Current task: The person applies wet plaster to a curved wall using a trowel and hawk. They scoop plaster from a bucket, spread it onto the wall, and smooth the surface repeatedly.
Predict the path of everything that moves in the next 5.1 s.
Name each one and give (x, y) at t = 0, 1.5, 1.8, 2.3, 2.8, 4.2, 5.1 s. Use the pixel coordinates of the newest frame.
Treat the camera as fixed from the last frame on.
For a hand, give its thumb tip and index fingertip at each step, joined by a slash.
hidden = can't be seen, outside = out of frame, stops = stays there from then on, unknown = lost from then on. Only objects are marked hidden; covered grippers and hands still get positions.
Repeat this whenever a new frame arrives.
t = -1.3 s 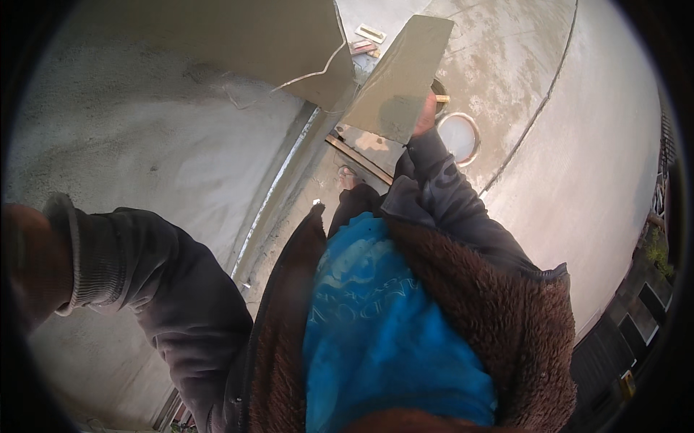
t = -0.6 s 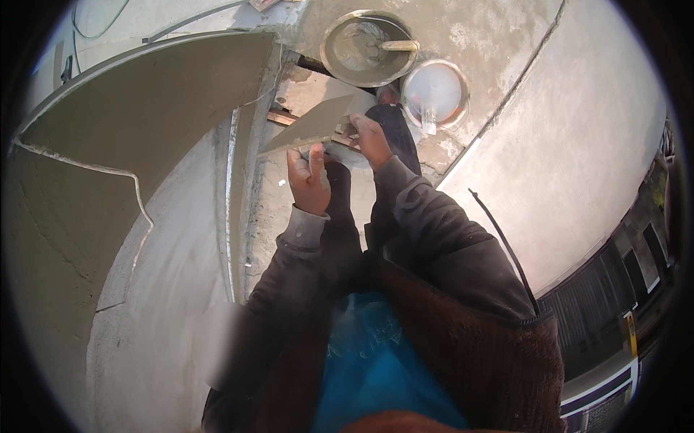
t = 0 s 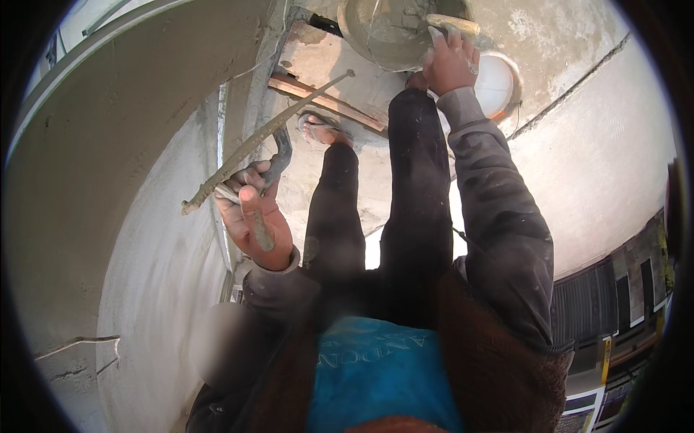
large flat plastering trowel with dark handle: (264, 141) (373, 26) (386, 32) (363, 19) (331, 28) (426, 65) (377, 71)
small mortar trowel with wooden handle: (428, 21) (461, 173) (452, 89) (489, 123) (453, 87) (438, 69) (438, 79)
left hand: (244, 191)/(237, 172) (332, 26)/(343, 14) (374, 31)/(376, 32) (336, 25)/(339, 12) (316, 45)/(300, 11) (426, 90)/(409, 54) (358, 77)/(355, 50)
right hand: (430, 51)/(429, 34) (477, 207)/(462, 193) (411, 122)/(441, 103) (458, 161)/(478, 144) (442, 135)/(451, 111) (422, 109)/(432, 92) (424, 118)/(434, 100)

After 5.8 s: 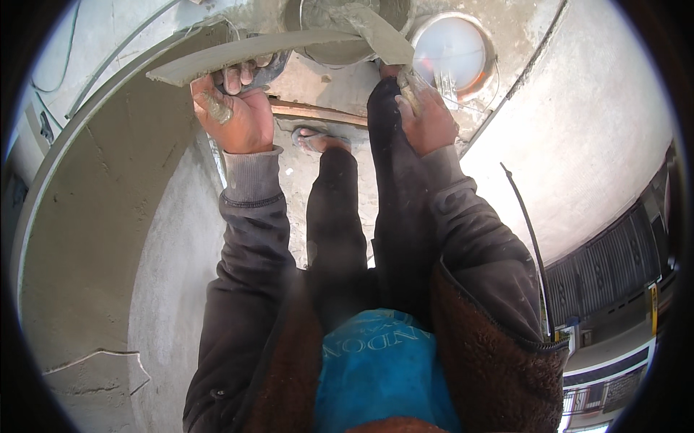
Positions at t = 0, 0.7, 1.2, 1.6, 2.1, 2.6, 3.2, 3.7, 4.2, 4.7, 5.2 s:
large flat plastering trowel with dark handle: (249, 54) (262, 51) (263, 47) (238, 82) (240, 43) (231, 50) (237, 44) (257, 40) (281, 66) (251, 57) (236, 69)
small mortar trowel with wooden handle: (395, 52) (408, 45) (353, 43) (371, 68) (396, 118) (382, 35) (351, 56) (447, 103) (395, 65) (337, 96) (373, 53)
left hand: (200, 75)/(215, 55) (203, 70)/(220, 59) (296, 61)/(289, 60) (185, 113)/(204, 85) (209, 55)/(203, 52) (251, 47)/(200, 51) (212, 57)/(207, 50) (172, 24)/(190, 15) (206, 25)/(214, 17) (183, 103)/(191, 83) (175, 120)/(183, 103)
right hand: (400, 102)/(409, 79) (412, 102)/(423, 78) (367, 116)/(375, 77) (405, 95)/(375, 105) (426, 176)/(407, 174) (385, 81)/(395, 69) (370, 113)/(381, 86) (447, 149)/(459, 130) (423, 117)/(433, 95) (373, 134)/(377, 113) (385, 101)/(394, 84)

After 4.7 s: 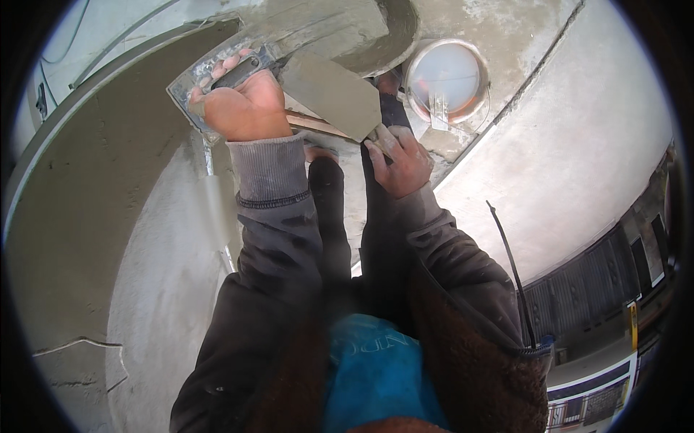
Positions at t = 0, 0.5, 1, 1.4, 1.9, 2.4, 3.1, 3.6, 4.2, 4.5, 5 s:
large flat plastering trowel with dark handle: (271, 54) (256, 64) (262, 67) (269, 74) (257, 73) (252, 64) (334, 78) (341, 84) (326, 102) (340, 146) (276, 120)
small mortar trowel with wooden handle: (345, 104) (382, 69) (384, 62) (409, 52) (395, 56) (414, 51) (475, 91) (426, 137) (457, 165) (406, 69) (360, 79)
left hand: (197, 88)/(209, 70) (187, 103)/(198, 87) (193, 108)/(209, 94) (192, 119)/(212, 104) (205, 111)/(229, 99) (204, 110)/(237, 102) (303, 84)/(306, 80) (309, 90)/(316, 61) (304, 131)/(300, 123) (321, 170)/(297, 166) (256, 92)/(257, 85)
right hand: (374, 143)/(380, 125) (386, 114)/(397, 100) (370, 107)/(381, 93) (382, 84)/(395, 72) (377, 101)/(390, 86) (405, 96)/(419, 83) (460, 153)/(460, 137) (449, 161)/(451, 145) (461, 196)/(460, 176) (420, 113)/(423, 100) (401, 124)/(405, 107)

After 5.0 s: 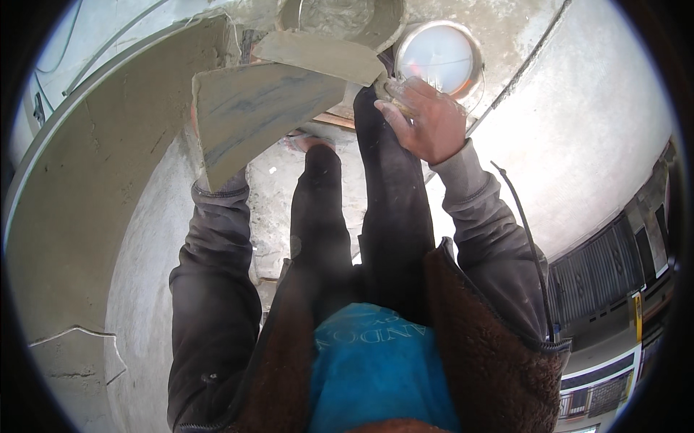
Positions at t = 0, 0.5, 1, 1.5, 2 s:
large flat plastering trowel with dark handle: (260, 110) (250, 95) (301, 100) (262, 123) (237, 140)
small mortar trowel with wooden handle: (342, 63) (383, 50) (382, 64) (358, 55) (363, 50)
left hand: (238, 84)/(240, 77) (257, 96)/(239, 84) (280, 100)/(283, 86) (252, 124)/(266, 120) (231, 127)/(235, 139)
right hand: (387, 106)/(390, 88) (384, 103)/(394, 88) (381, 127)/(391, 107) (358, 115)/(367, 108) (375, 93)/(385, 82)

